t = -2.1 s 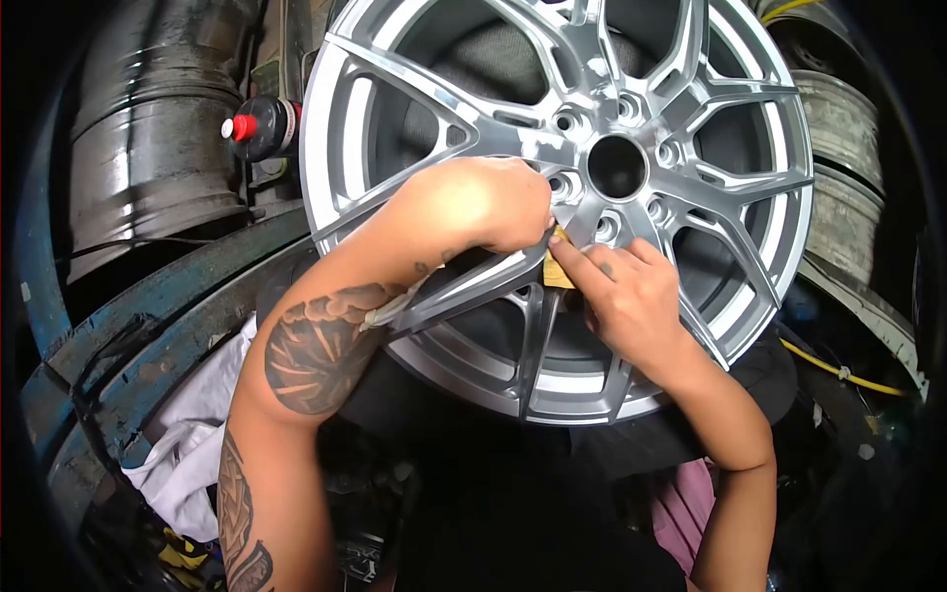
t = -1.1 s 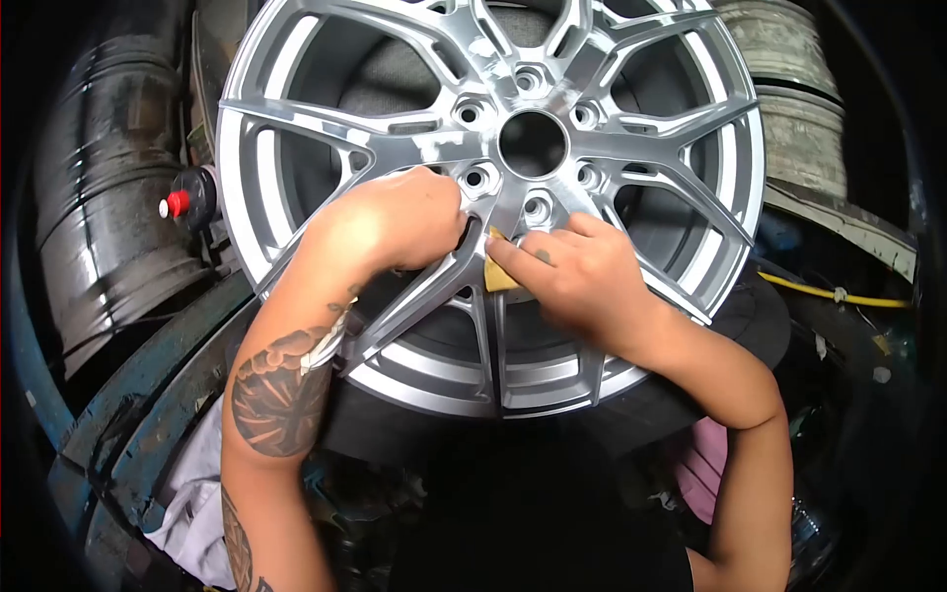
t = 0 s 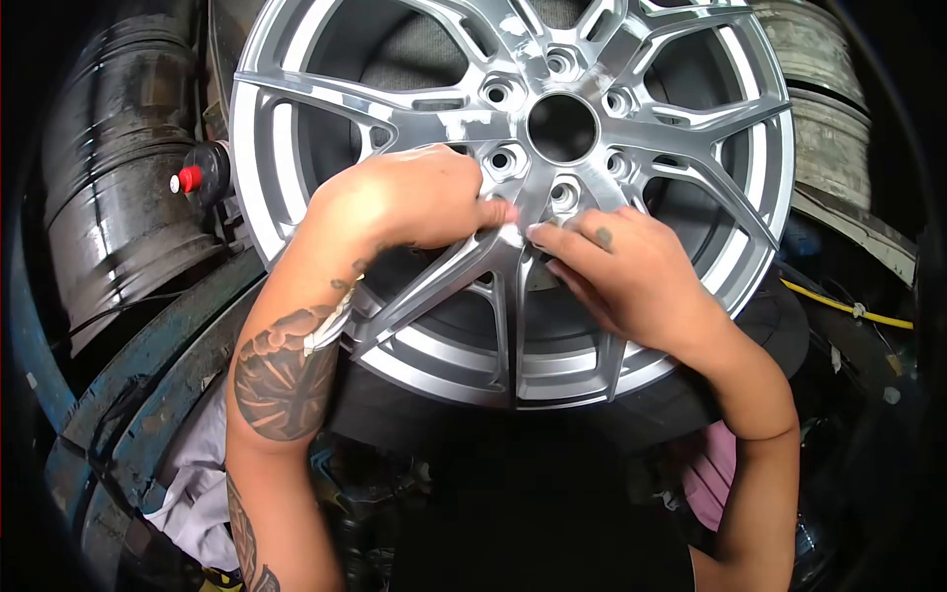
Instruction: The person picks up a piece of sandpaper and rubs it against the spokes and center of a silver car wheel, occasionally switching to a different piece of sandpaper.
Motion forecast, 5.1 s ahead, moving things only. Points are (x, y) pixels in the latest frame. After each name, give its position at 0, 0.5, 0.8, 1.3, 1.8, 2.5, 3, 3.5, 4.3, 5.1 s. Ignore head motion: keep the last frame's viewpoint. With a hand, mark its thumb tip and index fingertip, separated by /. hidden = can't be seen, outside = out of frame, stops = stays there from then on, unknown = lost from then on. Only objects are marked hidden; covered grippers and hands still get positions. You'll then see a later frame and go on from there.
yellow and gray sandpaper piece: (545, 237) (529, 239) (514, 231) (515, 244) (519, 248) (518, 249) (527, 252) (529, 252) (506, 247) (522, 248)
left hand: (515, 210)/(439, 219) (513, 188)/(440, 218) (502, 193)/(454, 212) (503, 192)/(453, 211) (503, 189)/(449, 204) (461, 208)/(452, 211) (457, 213)/(457, 212) (451, 214)/(454, 216) (457, 221)/(450, 217) (457, 213)/(449, 212)
right hand: (571, 268)/(551, 240) (570, 272)/(521, 244) (562, 273)/(504, 238) (560, 263)/(518, 227) (555, 260)/(529, 231) (561, 266)/(526, 228) (564, 267)/(530, 229) (566, 266)/(534, 233) (540, 262)/(507, 228) (559, 265)/(522, 225)

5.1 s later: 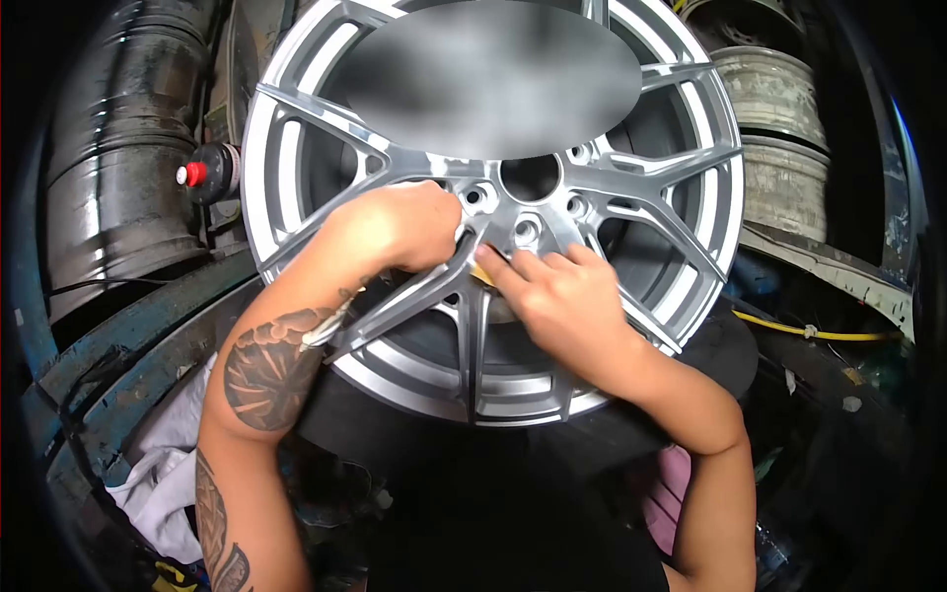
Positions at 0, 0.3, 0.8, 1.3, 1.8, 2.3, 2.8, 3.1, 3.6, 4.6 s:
yellow and gray sandpaper piece: (487, 271) (510, 225) (538, 244) (481, 261) (480, 257) (489, 258) (500, 260) (492, 265) (486, 256) (544, 205)
left hand: (433, 238)/(425, 238) (437, 246)/(420, 245) (479, 259)/(418, 248) (434, 247)/(427, 245) (431, 245)/(430, 242) (434, 241)/(425, 239) (438, 235)/(427, 235) (437, 232)/(427, 235) (434, 236)/(424, 240) (448, 223)/(429, 229)
right hand: (518, 288)/(488, 251) (523, 264)/(492, 220) (529, 247)/(514, 242) (522, 287)/(481, 258) (517, 285)/(474, 254) (518, 287)/(483, 258) (508, 282)/(490, 260) (504, 282)/(485, 260) (514, 286)/(482, 258) (554, 247)/(544, 214)

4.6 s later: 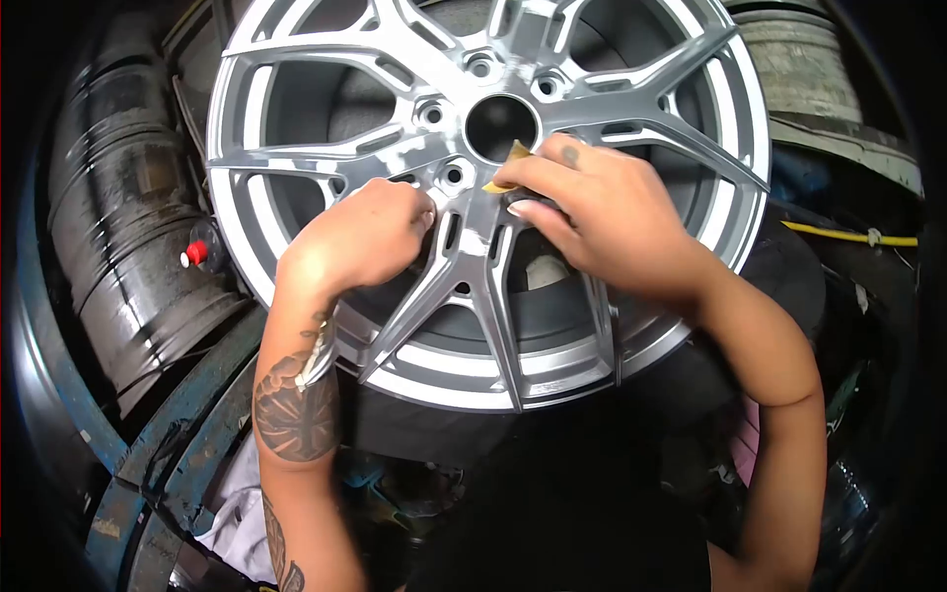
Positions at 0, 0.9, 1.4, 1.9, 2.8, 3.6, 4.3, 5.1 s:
yellow and gray sandpaper piece: (509, 167) (526, 215) (478, 240) (472, 242) (460, 241) (511, 294) (505, 299) (518, 202)
left hand: (427, 216)/(415, 226) (458, 235)/(413, 236) (441, 221)/(414, 231) (426, 225)/(417, 231) (419, 263)/(420, 236) (478, 229)/(416, 231) (477, 231)/(416, 241) (458, 221)/(404, 240)
right hand: (537, 210)/(511, 178) (504, 232)/(494, 223) (512, 269)/(474, 252) (527, 263)/(474, 244) (507, 261)/(487, 246) (547, 311)/(504, 296) (545, 309)/(491, 297) (573, 237)/(532, 209)

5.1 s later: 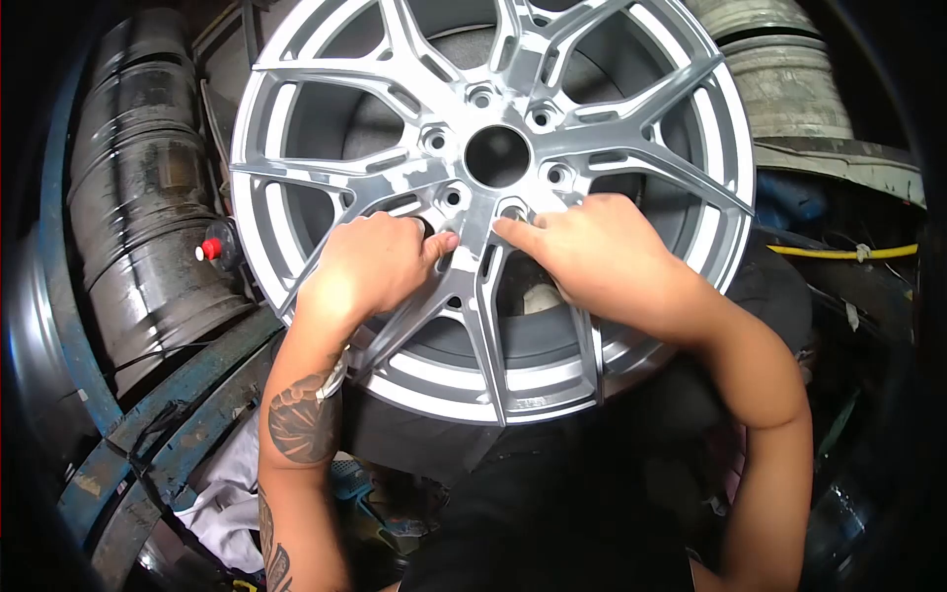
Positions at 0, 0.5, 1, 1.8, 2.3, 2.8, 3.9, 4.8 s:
yellow and gray sandpaper piece: (507, 222) (512, 220) (552, 265) (491, 227) (476, 238) (463, 247) (476, 248) (474, 258)
left hand: (453, 238)/(404, 254) (487, 227)/(488, 136) (491, 239)/(486, 150) (445, 203)/(433, 114) (429, 205)/(416, 137) (424, 205)/(414, 140) (431, 205)/(424, 143) (435, 204)/(435, 144)
right hand: (557, 256)/(520, 229) (556, 245)/(543, 225) (566, 259)/(554, 237) (516, 249)/(511, 230) (523, 252)/(468, 227) (499, 253)/(458, 223) (511, 260)/(460, 230) (511, 261)/(460, 233)

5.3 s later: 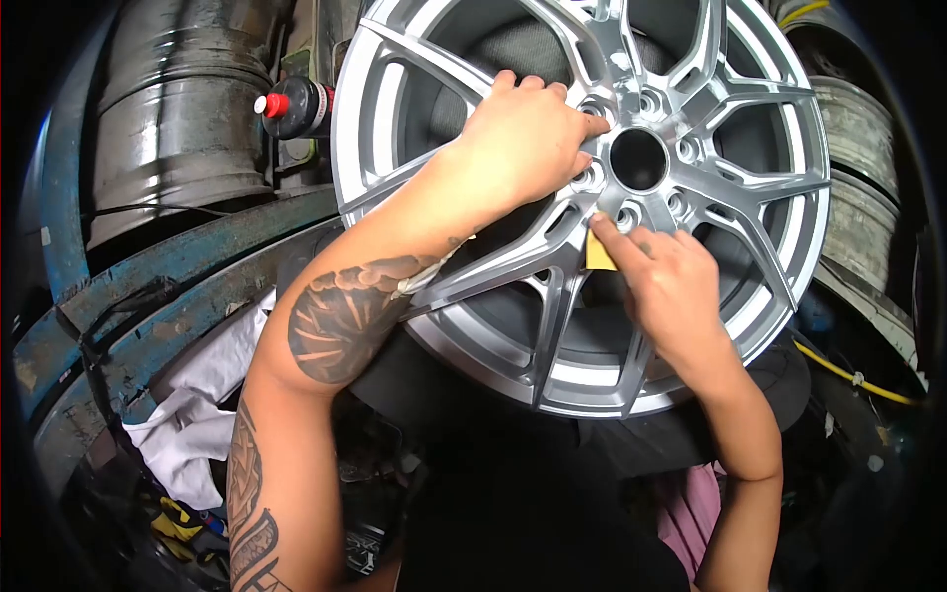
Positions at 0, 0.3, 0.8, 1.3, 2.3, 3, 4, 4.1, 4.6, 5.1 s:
silver car wheel: (638, 158) (639, 161) (641, 167) (646, 178) (656, 182) (652, 171) (658, 174) (655, 173) (648, 165) (649, 160)
yellow and gray sandpaper piece: (599, 249) (590, 234) (634, 286) (619, 328) (605, 373) (665, 288) (774, 184) (779, 168) (745, 134) (724, 152)
left hand: (577, 156)/(596, 122) (592, 154)/(592, 119) (595, 211)/(598, 128) (545, 227)/(536, 132) (523, 447)/(513, 397) (552, 423)/(527, 367) (507, 134)/(441, 131) (517, 138)/(447, 139) (526, 154)/(447, 142) (528, 134)/(451, 119)
right hand: (633, 262)/(596, 207) (621, 248)/(595, 207) (635, 306)/(651, 289) (624, 350)/(638, 336) (611, 402)/(624, 383) (665, 323)/(681, 302) (769, 209)/(764, 221) (771, 192)/(763, 209) (731, 150)/(733, 116) (715, 170)/(709, 127)

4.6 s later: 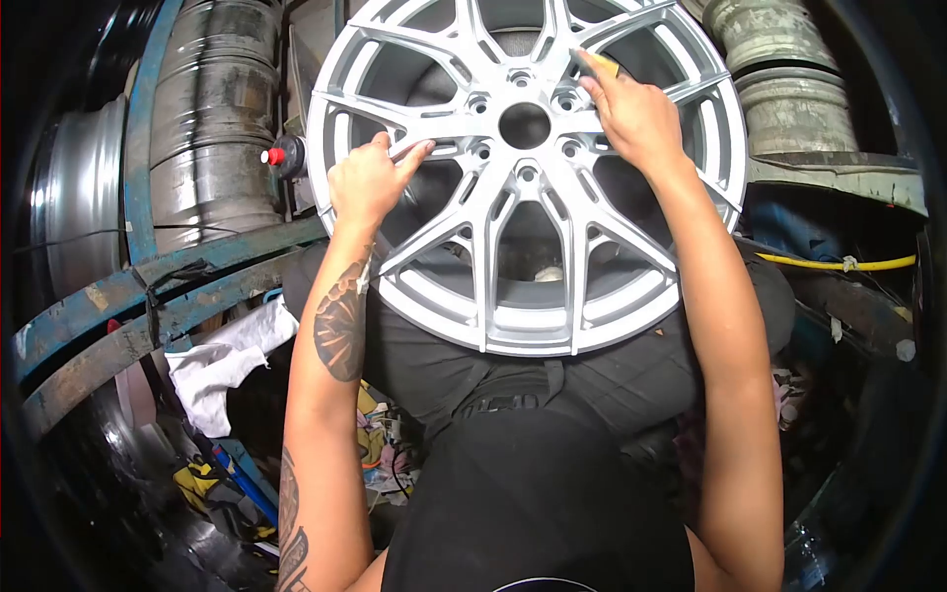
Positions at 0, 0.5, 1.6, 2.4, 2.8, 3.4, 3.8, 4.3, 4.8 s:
yellow and gray sandpaper piece: (598, 67) (586, 90) (537, 143) (499, 144) (496, 160) (520, 155) (526, 151) (524, 169) (518, 224)
left hand: (432, 149)/(385, 157) (431, 135)/(384, 141) (435, 85)/(391, 72) stops
right hand: (586, 85)/(585, 59) (579, 106)/(568, 77) (558, 163)/(529, 125) (513, 163)/(488, 131) (519, 172)/(492, 140) (541, 165)/(533, 139) (548, 163)/(537, 138) (548, 183)/(529, 160) (543, 226)/(519, 208)

